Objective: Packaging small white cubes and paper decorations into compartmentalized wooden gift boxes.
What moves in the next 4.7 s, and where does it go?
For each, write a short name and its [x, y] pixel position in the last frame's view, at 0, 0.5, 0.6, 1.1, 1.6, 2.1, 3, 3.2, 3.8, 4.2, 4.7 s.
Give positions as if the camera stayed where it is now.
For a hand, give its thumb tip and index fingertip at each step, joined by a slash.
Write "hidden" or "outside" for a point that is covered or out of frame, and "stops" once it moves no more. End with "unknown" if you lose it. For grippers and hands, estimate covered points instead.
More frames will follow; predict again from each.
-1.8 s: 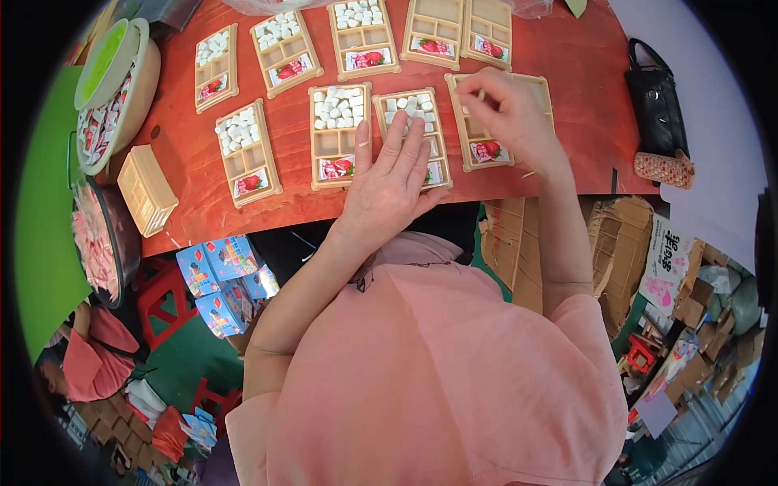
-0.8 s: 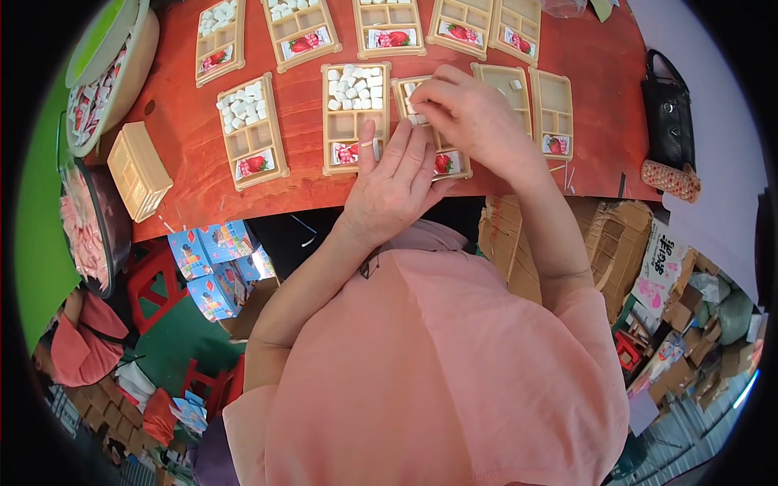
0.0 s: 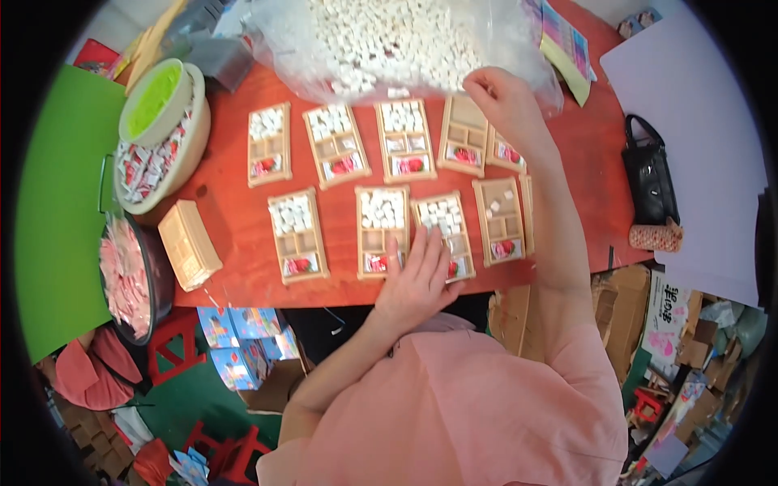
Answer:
handful of white cubes: hidden hidden hidden [499, 168] [501, 201] stops
handful of white cubes: hidden hidden hidden hidden hidden hidden [389, 37] [392, 30] [552, 165] [556, 200] [557, 201]
left hand: [456, 283]/[444, 250] [462, 284]/[449, 251] [461, 281]/[447, 248] [463, 288]/[455, 259] [487, 275]/[493, 245] [499, 247]/[490, 205] [452, 272]/[453, 253] [446, 270]/[446, 253] [485, 276]/[489, 256] [505, 279]/[512, 257] [519, 249]/[526, 230]
right hand: [466, 86]/[468, 83] [423, 32]/[425, 28] [426, 19]/[426, 13] [486, 167]/[485, 156] [503, 204]/[500, 187] [513, 201]/[513, 194] [388, 47]/[392, 28] [387, 41]/[384, 25] [520, 158]/[520, 147] [535, 197]/[536, 175] [554, 189]/[550, 177]

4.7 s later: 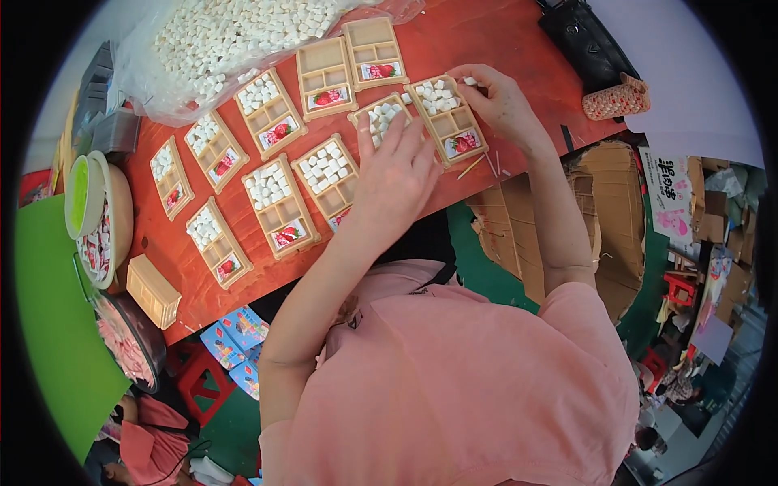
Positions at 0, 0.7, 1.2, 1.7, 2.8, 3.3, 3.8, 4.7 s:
left hand: [434, 167]/[432, 143] [406, 100]/[407, 98] [392, 99]/[397, 89] [380, 130]/[383, 119] [427, 122]/[428, 113] [403, 108]/[412, 93] [388, 97]/[402, 79] [362, 124]/[376, 105]
right hand: [459, 87]/[451, 77] [450, 90]/[446, 84] [429, 86]/[428, 85] [436, 69]/[426, 69] [453, 82]/[453, 76] [435, 84]/[437, 79] [438, 99]/[438, 96] [408, 119]/[400, 111]

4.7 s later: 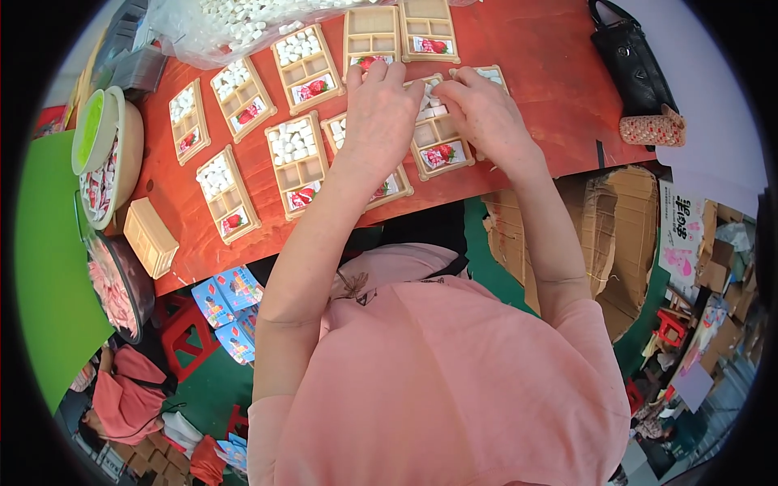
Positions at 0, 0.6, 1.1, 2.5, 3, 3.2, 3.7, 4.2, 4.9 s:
left hand: [403, 97]/[421, 81] [418, 104]/[421, 91] [434, 164]/[425, 142] [459, 162]/[436, 118] [455, 171]/[439, 129] [426, 173]/[415, 142] [360, 193]/[350, 179] [403, 189]/[397, 177] [435, 86]/[426, 71]
right hand: [450, 101]/[443, 91] [446, 108]/[447, 101] [438, 89]/[433, 84] [463, 94]/[449, 86] outside outside outside outside [423, 18]/[415, 1]

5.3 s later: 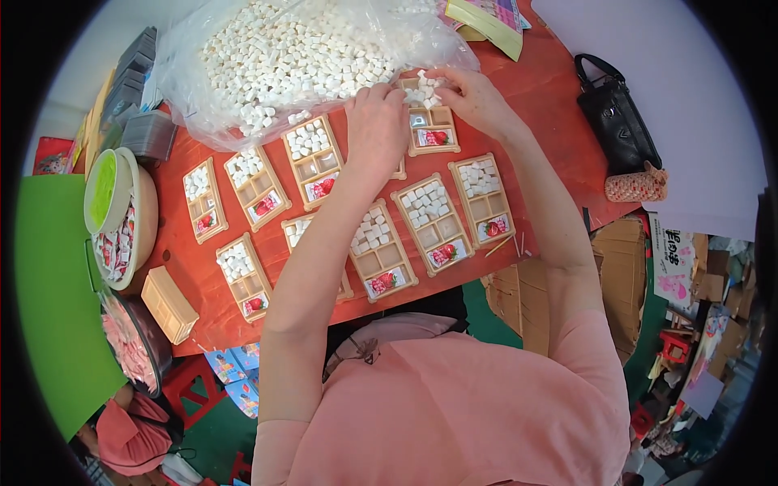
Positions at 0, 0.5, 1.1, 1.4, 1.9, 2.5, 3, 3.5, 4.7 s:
left hand: [406, 105]/[402, 96] [392, 83]/[395, 77] [383, 71]/[383, 70] [389, 80]/[384, 79] [412, 104]/[410, 97] [395, 110]/[391, 103] [398, 98]/[394, 98] [417, 118]/[420, 114] [367, 103]/[364, 101]
right hand: [435, 92]/[428, 78] [443, 112]/[445, 106] [437, 71]/[439, 63] [432, 96]/[429, 84] [425, 88]/[425, 83] [439, 102]/[442, 97] [441, 116]/[442, 110] [432, 84]/[431, 83] [422, 87]/[422, 82]

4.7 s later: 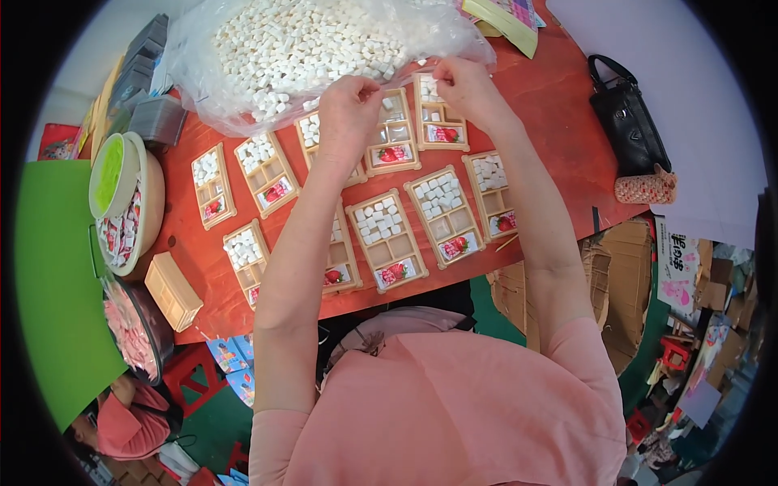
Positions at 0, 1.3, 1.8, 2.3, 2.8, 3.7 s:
handful of white cubes: hidden [375, 91] [378, 108] stops
left hand: [381, 93]/[377, 91] [360, 137]/[355, 131] [363, 104]/[364, 98] [360, 92]/[363, 86] [361, 89]/[365, 83] [361, 115]/[364, 105]
right hand: [435, 80]/[436, 74] [372, 92]/[374, 83] [395, 108]/[392, 99] [384, 91]/[387, 88] [376, 95]/[380, 90] [393, 102]/[397, 98]

